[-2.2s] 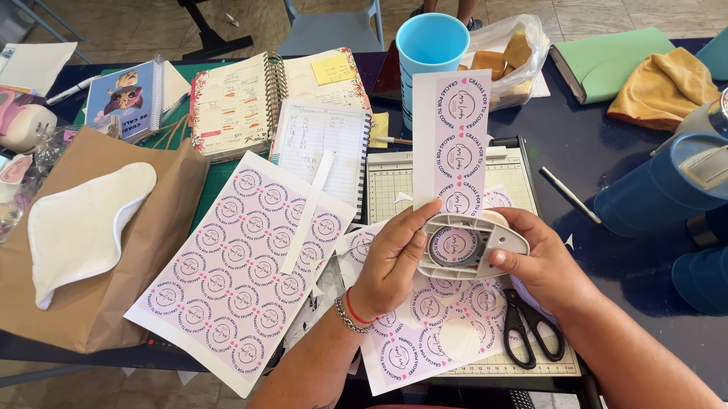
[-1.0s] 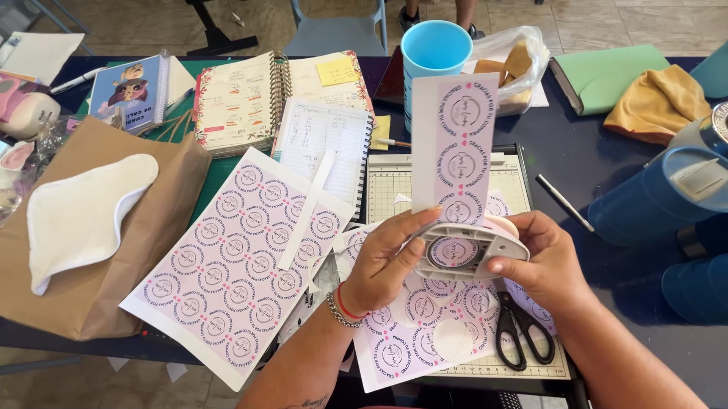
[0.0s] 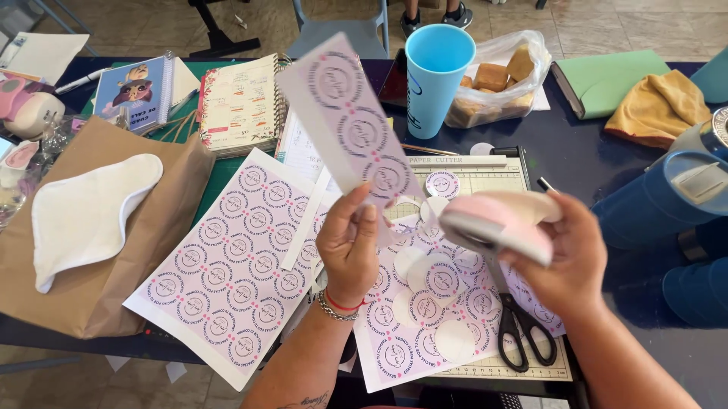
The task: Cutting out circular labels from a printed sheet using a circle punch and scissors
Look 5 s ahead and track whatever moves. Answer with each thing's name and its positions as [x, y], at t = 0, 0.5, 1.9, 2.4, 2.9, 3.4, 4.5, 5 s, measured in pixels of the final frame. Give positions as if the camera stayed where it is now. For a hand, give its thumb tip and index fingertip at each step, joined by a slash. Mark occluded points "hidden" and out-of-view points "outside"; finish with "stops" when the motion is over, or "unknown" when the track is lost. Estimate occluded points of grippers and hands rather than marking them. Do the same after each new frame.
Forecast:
pink and white circle punch: [498, 227] [493, 247] [508, 230] [484, 244] [490, 237] [494, 234] stops
strip of printed round labels: [358, 139] [369, 157] [432, 191] [463, 209] [468, 206] [477, 206] stops
left hand: [373, 213]/[366, 189] [361, 205]/[351, 174] [403, 219]/[406, 201] [424, 223]/[428, 219] [428, 239]/[437, 212] [437, 249]/[440, 208] stops
right hand: [504, 260]/[551, 196] [507, 295]/[547, 213] [544, 233]/[509, 200] [515, 241]/[505, 209] [522, 233]/[513, 208] [525, 230]/[518, 204] stops

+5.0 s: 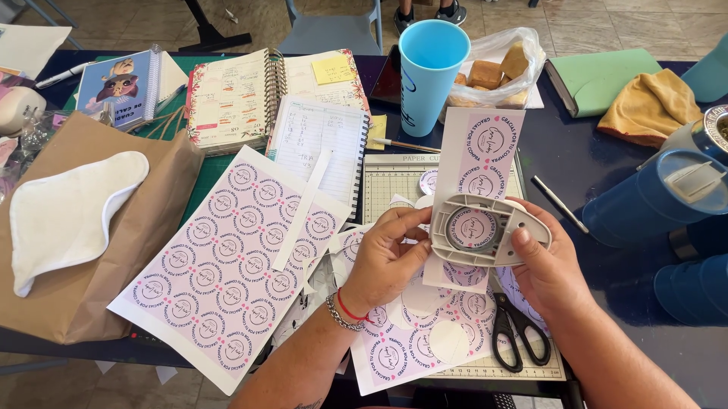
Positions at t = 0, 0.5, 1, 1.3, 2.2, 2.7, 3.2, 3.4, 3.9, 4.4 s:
pink and white circle punch: [489, 232] [488, 232] [489, 232] [488, 232] [487, 233] [489, 235] [491, 237] [493, 237] [475, 249] [474, 252]
strip of printed round labels: [473, 202] [473, 203] [473, 203] [472, 203] [472, 203] [475, 204] [478, 201] [478, 201] [449, 223] [451, 229]
left hand: [431, 245]/[434, 209] [432, 245]/[434, 209] [431, 245]/[434, 209] [431, 245]/[434, 209] [430, 245]/[434, 210] [432, 247]/[436, 214] [435, 250]/[438, 216] [439, 251]/[441, 217] [421, 231]/[440, 221] [426, 231]/[442, 226]
right hand: [517, 229]/[513, 199] [515, 231]/[514, 201] [516, 231]/[514, 201] [516, 231]/[514, 201] [517, 232]/[515, 202] [523, 231]/[520, 204] [517, 237]/[523, 210] [520, 236]/[526, 216] [496, 256]/[512, 219] [487, 269]/[500, 207]

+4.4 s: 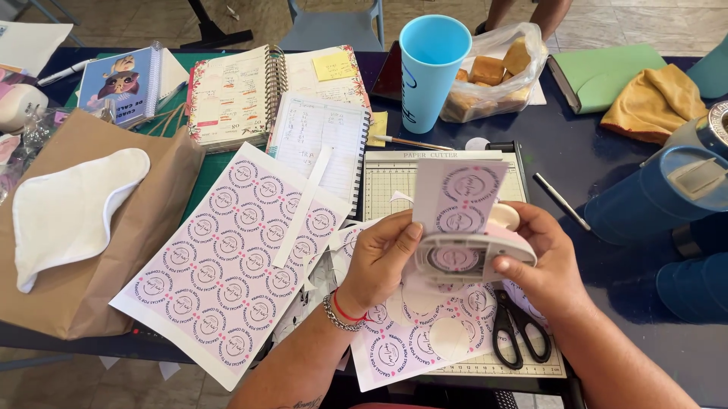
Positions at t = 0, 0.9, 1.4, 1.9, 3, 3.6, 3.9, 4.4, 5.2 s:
pink and white circle punch: [474, 250] [483, 251] [510, 227] [508, 220] [496, 229] stops
strip of printed round labels: [450, 227] [360, 187] [378, 183] [416, 223] [464, 236] stops
left hand: [425, 229]/[442, 225] [335, 199]/[335, 179] [358, 198]/[354, 174] [393, 211]/[405, 198] [435, 247]/[441, 212] stops
right hand: [487, 268]/[500, 205] [495, 278]/[537, 245] [540, 248]/[562, 184] [546, 219]/[516, 195] [532, 231]/[522, 199] [530, 228]/[523, 199] stops

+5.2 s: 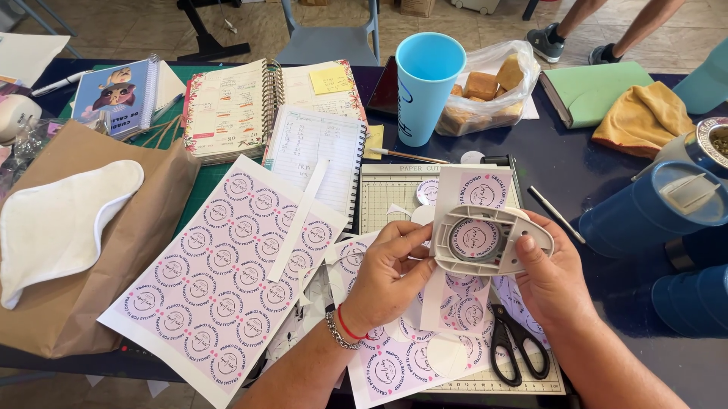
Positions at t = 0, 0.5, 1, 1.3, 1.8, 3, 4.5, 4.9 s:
pink and white circle punch: [491, 241] [492, 241] [494, 246] [492, 245] [504, 257] [529, 223] [514, 229] [516, 228]
strip of printed round labels: [465, 249] [466, 250] [470, 251] [470, 246] [477, 261] [429, 241] [460, 282] [462, 281]
left hand: [433, 262]/[436, 223] [435, 262]/[438, 225] [439, 265]/[441, 228] [440, 268]/[441, 231] [438, 268]/[445, 241] [402, 237]/[404, 208] [447, 272]/[454, 252] [448, 270]/[457, 251]
right hand: [524, 237]/[521, 212] [525, 238]/[522, 214] [523, 243]/[526, 224] [523, 248]/[525, 225] [539, 280]/[526, 211] [566, 232]/[549, 197] [548, 233]/[519, 202] [550, 226]/[529, 204]

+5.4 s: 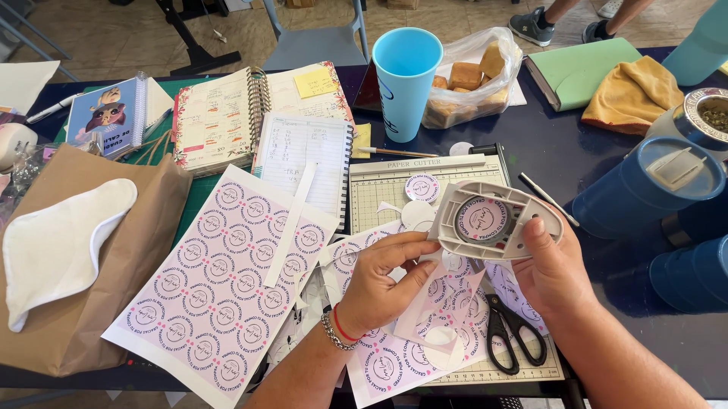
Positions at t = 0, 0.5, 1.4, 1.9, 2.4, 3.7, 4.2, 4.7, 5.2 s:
right hand: [529, 211]/[515, 191] [530, 212]/[516, 193] [527, 215]/[514, 192] [528, 216]/[516, 193] [529, 216]/[518, 193] [528, 217]/[518, 194] [528, 219]/[520, 196] [533, 224]/[530, 202] [527, 227]/[527, 208]

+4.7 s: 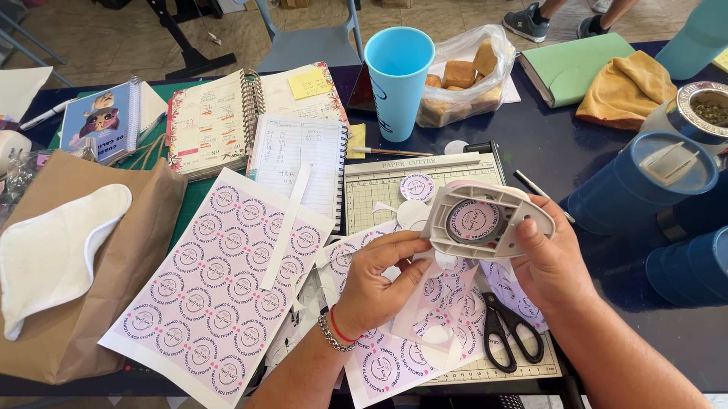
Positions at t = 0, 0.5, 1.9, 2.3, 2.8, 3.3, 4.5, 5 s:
pink and white circle punch: [490, 220] [489, 226] [516, 213] [527, 191] [538, 184] [474, 243] [472, 259] [600, 181]
strip of printed round labels: [442, 276] [444, 280] [415, 263] [429, 272] [429, 275] [434, 305] [341, 251] [378, 273]
left hand: [429, 262]/[434, 244] [433, 267]/[437, 251] [393, 250]/[408, 236] [407, 257]/[419, 244] [406, 257]/[419, 247] [448, 303]/[445, 259] [336, 211]/[358, 211] [377, 232]/[372, 207]
right hand: [527, 221]/[524, 199] [520, 224]/[521, 205] [541, 239]/[583, 176] [576, 198]/[553, 172] [585, 194]/[562, 166] [519, 265]/[519, 202] [477, 305]/[551, 246] [651, 219]/[680, 161]

